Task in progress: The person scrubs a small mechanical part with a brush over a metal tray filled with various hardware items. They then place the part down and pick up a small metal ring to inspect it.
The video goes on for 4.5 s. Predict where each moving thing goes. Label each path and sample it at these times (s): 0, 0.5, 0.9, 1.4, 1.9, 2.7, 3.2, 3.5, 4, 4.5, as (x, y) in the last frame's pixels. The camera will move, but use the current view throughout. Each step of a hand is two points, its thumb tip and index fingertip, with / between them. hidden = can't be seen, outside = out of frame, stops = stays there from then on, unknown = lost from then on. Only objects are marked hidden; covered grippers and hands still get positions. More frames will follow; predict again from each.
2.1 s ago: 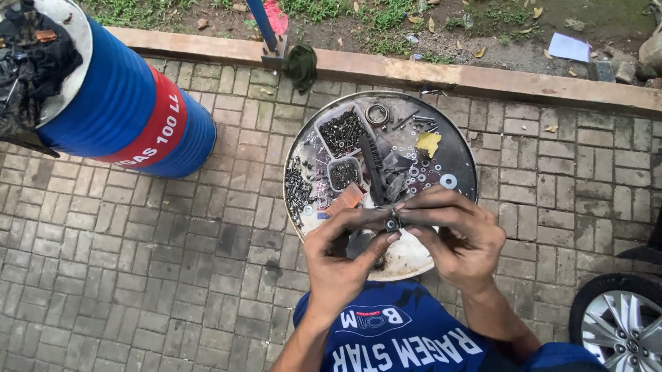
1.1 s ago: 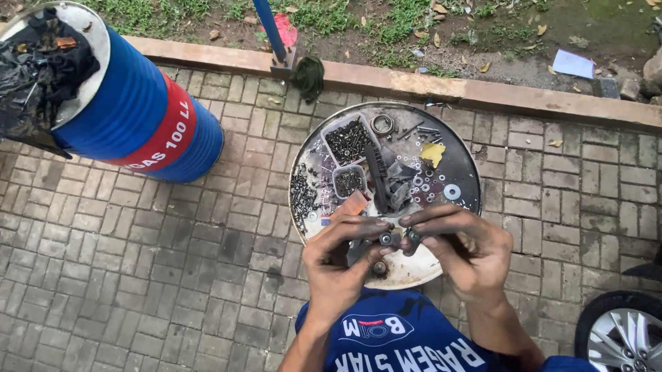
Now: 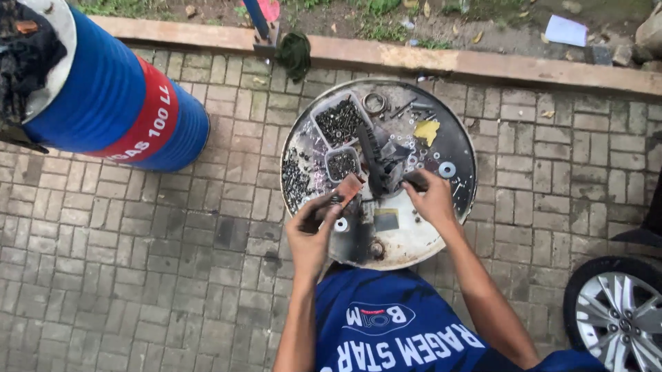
small dark metal part with silver ring end: (336, 198) (316, 206) (335, 203) (375, 212) hidden hidden hidden (427, 226) (413, 207) hidden
gray and yellow abrasive block: (386, 219) (386, 219) (379, 207) (476, 205) outside (538, 222) (569, 217) (609, 158) (542, 193) (528, 193)
left hand: (341, 209)/(336, 197) (308, 208)/(313, 199) (330, 203)/(333, 187) (378, 222)/(368, 203) (422, 217)/(418, 201) (416, 226)/(414, 214) (418, 224)/(415, 216) (421, 229)/(422, 216) (414, 221)/(404, 200) (413, 222)/(399, 210)
right hand: (404, 186)/(406, 174) (384, 220)/(387, 200) (390, 225)/(387, 204) (414, 188)/(398, 175) (465, 234)/(446, 227) (438, 262)/(438, 239) (435, 249)/(440, 241) (460, 193)/(462, 185) (437, 213)/(444, 198) (433, 223)/(430, 207)

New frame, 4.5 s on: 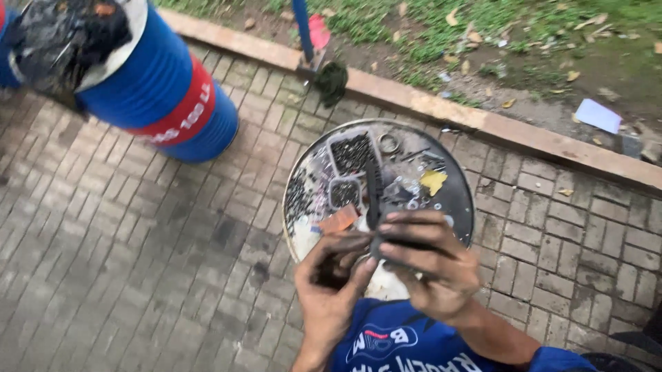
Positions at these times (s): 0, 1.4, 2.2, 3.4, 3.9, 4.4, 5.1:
gray and yellow abrasive block: (403, 243) (447, 154) (470, 185) (517, 133) (523, 105) (502, 96) (471, 103)
left hand: (373, 259)/(364, 245) (424, 183)/(417, 181) (463, 211)/(439, 210) (474, 169)/(472, 179) (504, 135)/(503, 144) (493, 126)/(489, 134) (485, 124)/(481, 133)
right hand: (387, 264)/(386, 248) (460, 175)/(436, 181) (497, 204)/(465, 206) (531, 145)/(524, 165) (550, 102)/(533, 125) (525, 102)/(512, 111) (486, 118)/(486, 113)

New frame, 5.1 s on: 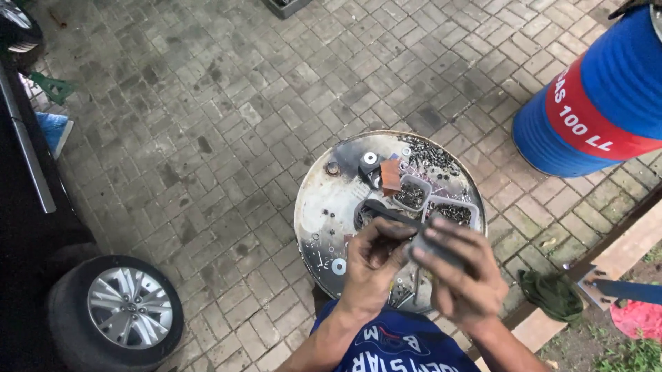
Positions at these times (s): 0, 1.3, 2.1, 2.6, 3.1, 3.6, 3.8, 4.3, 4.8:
small dark metal part with silver ring end: hidden (405, 244) (379, 251) (361, 255) (298, 233) hidden hidden hidden hidden
gray and yellow abrasive block: (439, 248) (427, 265) (441, 259) (382, 287) (299, 267) (304, 245) (341, 228) (383, 173) (354, 97)
left hand: (411, 249)/(405, 237) (405, 246)/(402, 243) (401, 271)/(404, 255) (355, 259)/(358, 248) (290, 232)/(299, 227) (314, 225)/(323, 222) (335, 208)/(345, 206) (370, 160)/(377, 156) (364, 91)/(369, 94)
right hand: (417, 263)/(421, 256) (427, 309)/(402, 274) (421, 289)/(418, 272) (365, 309)/(365, 276) (278, 280)/(286, 256) (278, 262)/(298, 233) (318, 241)/(328, 213) (354, 177)/(363, 159) (343, 94)/(352, 85)

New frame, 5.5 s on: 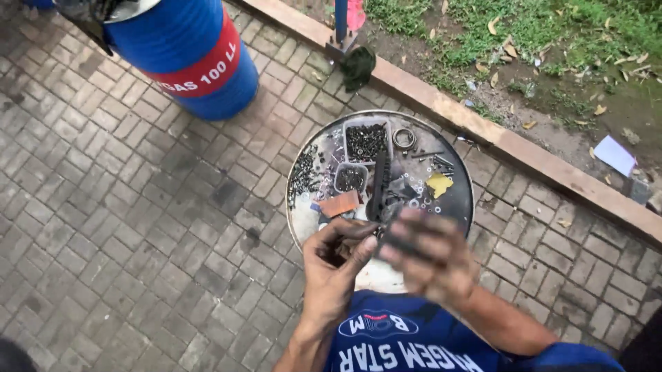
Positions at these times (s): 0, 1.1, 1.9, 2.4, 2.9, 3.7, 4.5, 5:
small dark metal part with silver ring end: (379, 232) (384, 224) (384, 225) (384, 225) (378, 230) (328, 229) (355, 235) (369, 238)
gray and yellow abrasive block: (408, 238) (458, 194) (464, 218) (459, 228) (457, 205) (393, 235) (423, 245) (426, 248)
left hand: (376, 242)/(370, 236) (379, 231)/(373, 226) (384, 239)/(377, 235) (381, 232)/(376, 218) (376, 234)/(374, 216) (327, 233)/(324, 223) (385, 250)/(384, 244) (378, 241)/(373, 233)
right hand: (402, 271)/(386, 252) (422, 233)/(403, 219) (406, 269)/(397, 243) (417, 240)/(404, 232) (425, 199)/(414, 193) (387, 232)/(395, 227) (414, 252)/(436, 239) (400, 235)/(407, 227)

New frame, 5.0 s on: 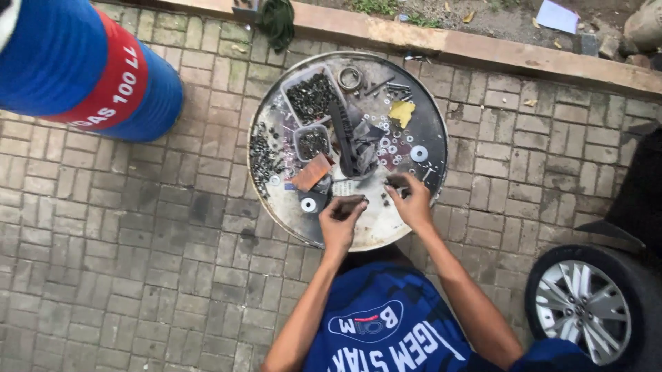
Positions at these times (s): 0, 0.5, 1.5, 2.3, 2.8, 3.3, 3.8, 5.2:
small dark metal part with silver ring end: (357, 205) (360, 193) (349, 195) (355, 210) (357, 207) (338, 214) (347, 220) hidden
small black cylindrical metal part: hidden (374, 190) (386, 190) (384, 197) (372, 197) (388, 201) (370, 212) (387, 201)
left hand: (367, 204)/(359, 198) (365, 200)/(351, 189) (358, 200)/(348, 191) (361, 214)/(349, 210) (363, 212)/(352, 208) (343, 217)/(332, 214) (356, 224)/(342, 217) (328, 232)/(326, 220)
right hand: (387, 189)/(391, 178) (370, 199)/(375, 180) (377, 203)/(380, 190) (392, 200)/(385, 183) (376, 196)/(374, 179) (383, 209)/(387, 200) (368, 221)/(372, 200) (383, 206)/(381, 196)

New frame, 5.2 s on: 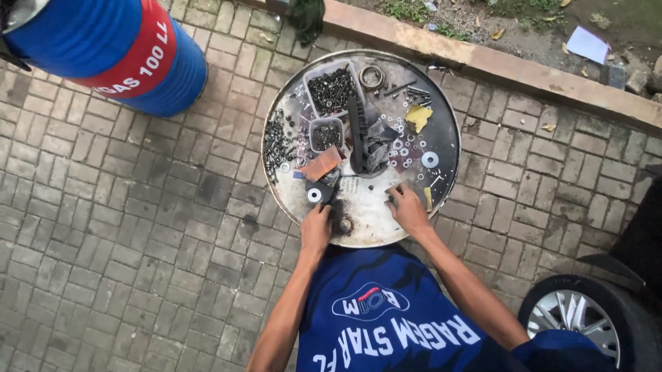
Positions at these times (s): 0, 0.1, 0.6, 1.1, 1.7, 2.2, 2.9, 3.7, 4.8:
small dark metal part with silver ring end: hidden hidden hidden (399, 193) (432, 206) (439, 219) (459, 234) (462, 244) (464, 265)
small black cylindrical metal part: (391, 198) (390, 194) (393, 200) (415, 197) (452, 203) (467, 209) (478, 227) (468, 240) (472, 258)
left hand: (330, 221)/(329, 210) (336, 224)/(332, 209) (373, 189)/(377, 186) (407, 202)/(392, 189) (440, 211)/(427, 192) (453, 230)/(433, 210) (473, 247)/(452, 224) (464, 244)/(450, 232) (474, 269)/(460, 254)
right hand: (386, 203)/(386, 193) (388, 199)/(387, 192) (389, 198)/(393, 190) (418, 201)/(420, 188) (461, 209)/(447, 188) (479, 224)/(486, 200) (493, 238)/(498, 220) (476, 240)/(477, 229) (485, 261)/(490, 243)

